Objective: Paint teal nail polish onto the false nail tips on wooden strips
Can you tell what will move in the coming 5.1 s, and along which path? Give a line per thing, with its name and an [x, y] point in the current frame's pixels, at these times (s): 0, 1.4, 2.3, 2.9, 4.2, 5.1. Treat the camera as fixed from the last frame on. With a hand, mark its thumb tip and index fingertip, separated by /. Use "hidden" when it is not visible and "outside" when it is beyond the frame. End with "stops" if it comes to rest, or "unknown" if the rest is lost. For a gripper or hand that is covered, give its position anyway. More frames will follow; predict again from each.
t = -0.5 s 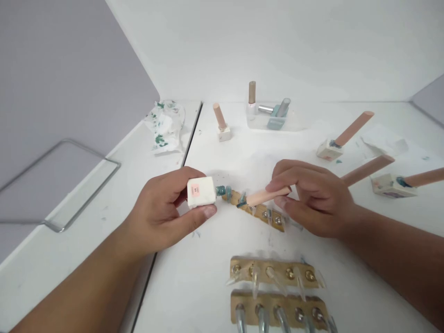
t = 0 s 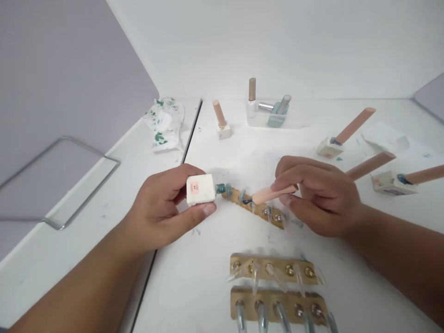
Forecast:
nail polish brush with peach handle: [273, 193] [276, 185] [268, 183] [248, 177] [251, 176] [248, 180]
right hand: [285, 193]/[279, 199] [286, 187]/[282, 192] [281, 185]/[275, 187] [255, 168]/[257, 177] [255, 169]/[255, 179] [253, 173]/[252, 184]

